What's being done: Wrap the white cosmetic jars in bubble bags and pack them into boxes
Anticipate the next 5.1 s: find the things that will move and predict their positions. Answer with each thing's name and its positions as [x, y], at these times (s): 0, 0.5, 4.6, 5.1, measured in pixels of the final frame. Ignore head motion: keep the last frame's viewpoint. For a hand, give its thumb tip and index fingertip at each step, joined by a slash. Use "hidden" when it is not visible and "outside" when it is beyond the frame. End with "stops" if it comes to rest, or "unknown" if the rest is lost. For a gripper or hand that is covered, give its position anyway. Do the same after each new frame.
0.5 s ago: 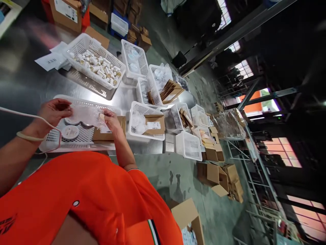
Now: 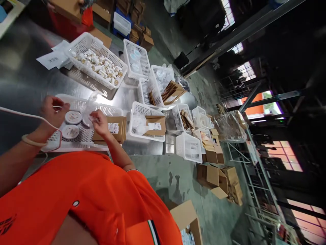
clear bubble bags: [91, 108] [79, 112] [64, 120] [94, 120]
round white cosmetic jar: [87, 120] [87, 120] [97, 135] [97, 135]
left hand: [70, 104]/[59, 102] [80, 118]/[73, 112] [56, 120]/[45, 114] [78, 119]/[74, 117]
right hand: [89, 118]/[87, 116] [79, 118]/[84, 116] [101, 132]/[100, 128] [114, 113]/[115, 117]

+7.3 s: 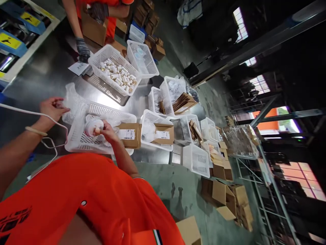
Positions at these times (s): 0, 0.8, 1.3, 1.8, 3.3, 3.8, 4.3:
clear bubble bags: [74, 105] [85, 122] [116, 133] [111, 131] [120, 128] stops
round white cosmetic jar: [94, 127] [102, 122] [93, 118] [94, 120] hidden hidden hidden
round white cosmetic jar: hidden hidden hidden hidden [88, 125] [88, 122] [100, 106]
left hand: [72, 108]/[66, 102] [85, 117]/[83, 113] [88, 122]/[90, 115] [90, 145]/[94, 142] [68, 101]/[67, 90] [75, 105]/[74, 98] [93, 112]/[93, 105]
right hand: [89, 129]/[92, 125] [101, 124]/[103, 120] [95, 125]/[99, 117] [118, 126]/[116, 125] [88, 124]/[88, 123] [89, 122]/[94, 119] [99, 109]/[102, 105]

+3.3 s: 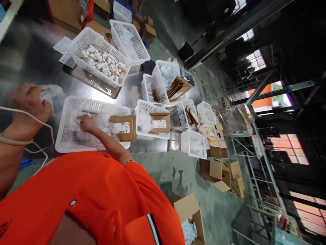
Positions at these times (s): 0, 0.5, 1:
round white cosmetic jar: [78, 122] [78, 120] [85, 100]
left hand: [47, 99]/[44, 86] [57, 102]/[56, 95] [80, 108]/[79, 100]
right hand: [79, 122]/[78, 121] [80, 120]/[84, 115] [85, 104]/[90, 99]

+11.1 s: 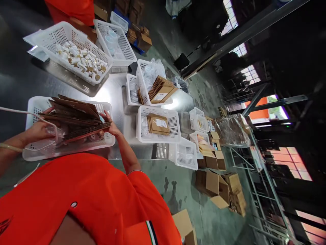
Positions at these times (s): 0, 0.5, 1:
thick stack of flat cardboard boxes: [77, 118] [83, 114] [87, 114]
crumpled bunch of bubble bags: [45, 130] [51, 124] [55, 128]
right hand: [100, 132]/[99, 114] [100, 126]/[102, 114] [104, 123]/[111, 117]

